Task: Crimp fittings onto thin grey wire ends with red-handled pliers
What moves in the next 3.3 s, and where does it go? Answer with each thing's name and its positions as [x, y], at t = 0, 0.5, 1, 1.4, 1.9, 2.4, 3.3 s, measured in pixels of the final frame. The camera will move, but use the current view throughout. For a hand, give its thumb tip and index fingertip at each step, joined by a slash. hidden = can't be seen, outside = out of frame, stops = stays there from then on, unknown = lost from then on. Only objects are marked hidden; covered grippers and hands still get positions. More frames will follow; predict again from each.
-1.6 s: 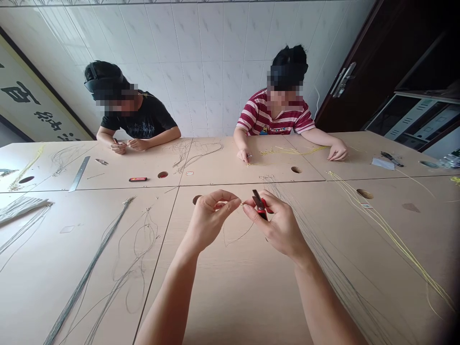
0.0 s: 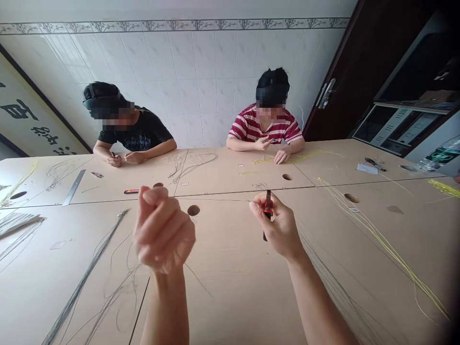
red-handled pliers: [268, 209] [260, 210] [252, 204] [243, 210] [237, 219] [243, 214] [238, 217]
thin grey wire: [201, 196] [228, 201] [232, 215] [210, 203] [213, 211] [224, 208] [224, 212]
left hand: [145, 191]/[172, 206] [202, 183]/[217, 184] [230, 219]/[238, 245] [195, 199]/[194, 214] [189, 186]/[199, 182] [220, 201]/[231, 215] [220, 211]/[222, 218]
right hand: [253, 203]/[257, 212] [246, 207]/[250, 215] [241, 200]/[244, 206] [232, 205]/[236, 211] [227, 215]/[230, 222] [231, 210]/[234, 214] [228, 213]/[230, 218]

